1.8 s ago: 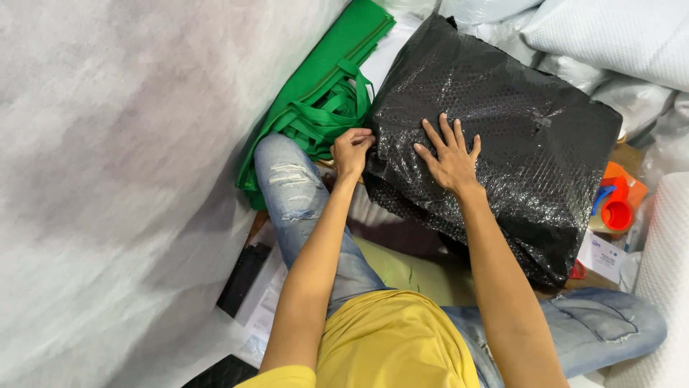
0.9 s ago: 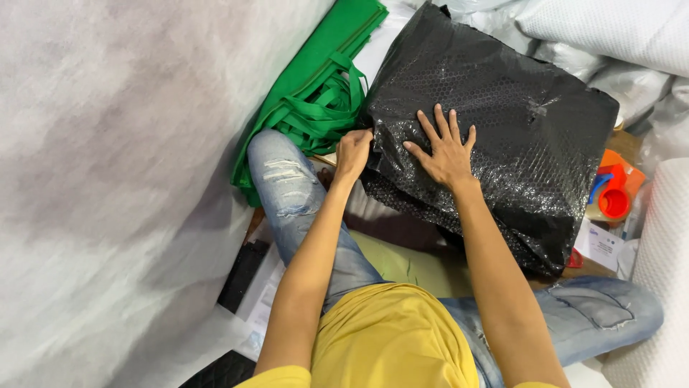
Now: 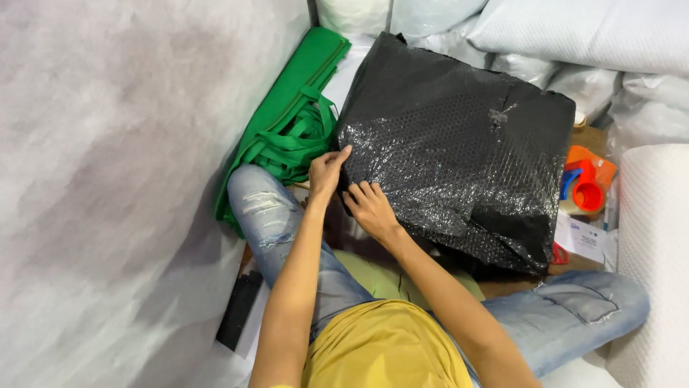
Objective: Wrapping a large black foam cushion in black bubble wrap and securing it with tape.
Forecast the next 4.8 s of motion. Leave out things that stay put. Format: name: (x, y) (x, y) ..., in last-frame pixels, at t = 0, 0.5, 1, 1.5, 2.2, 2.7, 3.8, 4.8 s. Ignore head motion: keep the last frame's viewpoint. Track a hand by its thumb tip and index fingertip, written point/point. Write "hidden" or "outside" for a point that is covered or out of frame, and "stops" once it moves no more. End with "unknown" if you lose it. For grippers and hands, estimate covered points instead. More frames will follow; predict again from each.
black bubble-wrapped cushion: (454, 151) (450, 142) (448, 139) (451, 142) (450, 140) (449, 142) (447, 139) (445, 130)
left hand: (350, 149)/(342, 155) (341, 158)/(336, 151) (342, 160)/(337, 149) (344, 158)/(335, 152) (347, 154)/(338, 150) (346, 155)/(338, 151) (359, 165)/(341, 155) (399, 184)/(365, 162)
right hand: (346, 195)/(345, 195) (367, 171)/(365, 164) (351, 187)/(349, 173) (347, 191)/(344, 182) (349, 188)/(347, 178) (350, 184)/(347, 175) (402, 197)/(402, 189) (496, 259)/(550, 239)

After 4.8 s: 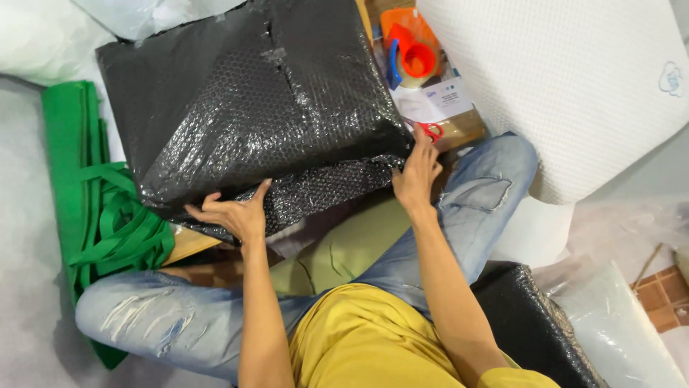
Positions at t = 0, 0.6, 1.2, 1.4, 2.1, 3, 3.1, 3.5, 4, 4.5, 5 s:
right hand: (395, 176)/(417, 127) (385, 149)/(396, 144) (377, 144)/(395, 137) (401, 150)/(418, 141) (392, 157)/(394, 155) (396, 165)/(392, 149) (388, 164)/(384, 149) (376, 168)/(383, 143) (381, 137)/(386, 140) (383, 149)/(394, 140) (384, 144)/(388, 145)

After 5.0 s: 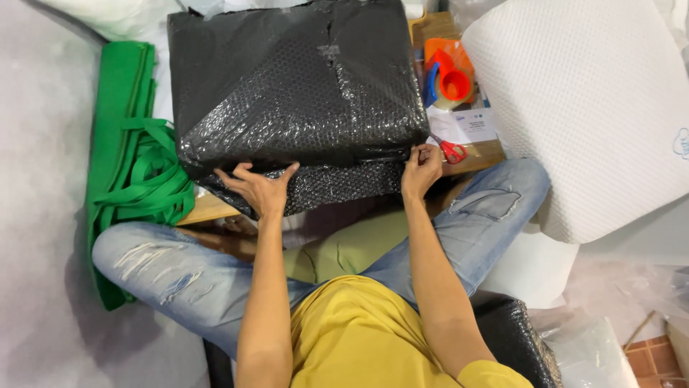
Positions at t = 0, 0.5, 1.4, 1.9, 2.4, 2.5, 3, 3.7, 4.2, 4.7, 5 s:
black bubble-wrapped cushion: (297, 97) (298, 89) (298, 86) (300, 81) (299, 79) (298, 80) (298, 78) (302, 82) (298, 81) stops
left hand: (299, 166)/(250, 166) (257, 171)/(247, 174) (237, 194)/(236, 180) (225, 169)/(220, 171) (226, 157)/(214, 160) (226, 157)/(214, 159) (228, 158)/(213, 161) (295, 160)/(283, 140) (324, 145)/(315, 145) stops
right hand: (414, 148)/(418, 150) (408, 149)/(409, 143) (408, 164)/(402, 153) (412, 150)/(410, 138) (405, 139)/(414, 141) (406, 139)/(409, 140) (408, 136)/(406, 135) (408, 131)/(412, 132) (406, 132)/(410, 132) (405, 132)/(410, 130) (378, 155)/(383, 128)

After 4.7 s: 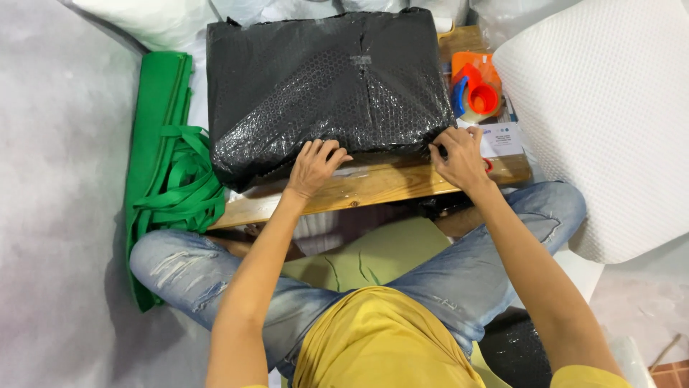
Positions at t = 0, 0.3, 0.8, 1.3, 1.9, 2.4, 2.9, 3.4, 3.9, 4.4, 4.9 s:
left hand: (349, 153)/(341, 152) (350, 153)/(340, 152) (349, 153)/(341, 153) (346, 161)/(336, 156) (340, 160)/(341, 156) (361, 191)/(356, 188) (366, 189)/(363, 164) (355, 185)/(364, 162) stops
right hand: (430, 147)/(435, 145) (402, 169)/(410, 142) (361, 158)/(360, 143) (367, 156)/(364, 148) (366, 154)/(360, 146) (368, 161)/(368, 161) (372, 157)/(370, 158) (366, 155)/(367, 151) (417, 108)/(415, 102) (461, 98)/(462, 87) (455, 82)/(455, 70)

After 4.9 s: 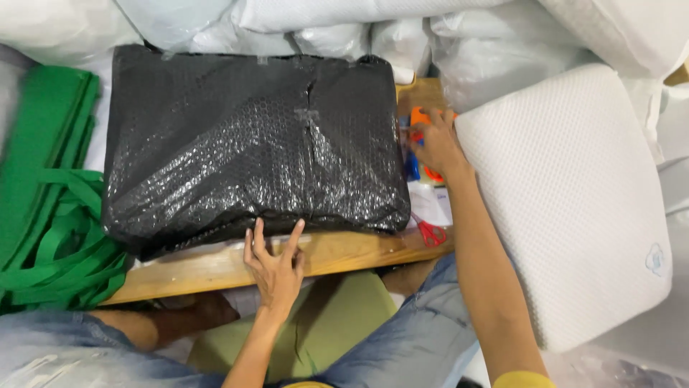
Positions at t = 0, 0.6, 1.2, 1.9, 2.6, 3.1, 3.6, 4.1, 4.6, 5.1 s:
black bubble-wrapped cushion: (255, 147) (250, 151) (243, 152) (245, 152) (259, 153) (258, 160) (255, 161) (256, 162) (240, 172) (252, 166)
piece of clear tape: hidden hidden hidden (423, 140) (405, 160) (302, 234) (303, 235) (300, 252) (296, 248) (301, 238)
left hand: (298, 251)/(305, 225) (295, 251)/(304, 227) (294, 251)/(301, 229) (295, 253)/(302, 230) (304, 252)/(308, 229) (299, 253)/(304, 232) (300, 256)/(302, 231) (294, 258)/(301, 247) (290, 256)/(292, 256) (292, 255)/(296, 253)
right hand: (410, 142)/(411, 130) (410, 149)/(416, 142) (419, 138)/(421, 139) (422, 136)/(422, 141) (412, 156)/(416, 152) (298, 253)/(305, 224) (309, 233)/(314, 224) (297, 267)/(306, 241) (306, 274)/(292, 258) (311, 234)/(305, 245)

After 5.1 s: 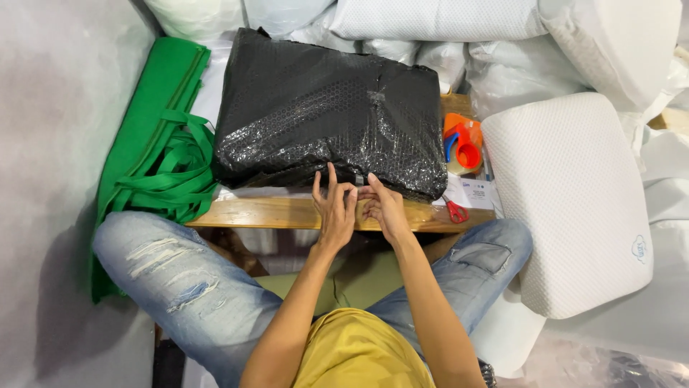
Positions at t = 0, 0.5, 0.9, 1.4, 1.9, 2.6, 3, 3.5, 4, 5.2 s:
piece of clear tape: (361, 180) (361, 177) (360, 170) (349, 169) (350, 169) (352, 166) (356, 165) (364, 170) (360, 170) (358, 174)
left hand: (354, 192)/(355, 192) (352, 190)/(356, 187) (353, 202)/(360, 176) (353, 204)/(359, 182) (353, 202)/(360, 180) (351, 206)/(360, 182) (349, 203)/(360, 179) (351, 201)/(363, 176) (352, 201)/(363, 180) (346, 207)/(358, 182)
right hand: (371, 176)/(360, 190) (364, 174)/(368, 171) (358, 170)/(363, 163) (349, 174)/(350, 164) (349, 173)/(350, 163) (346, 174)/(350, 161) (348, 175)/(356, 157) (350, 184)/(363, 164) (347, 187)/(361, 162) (355, 177)/(358, 166)

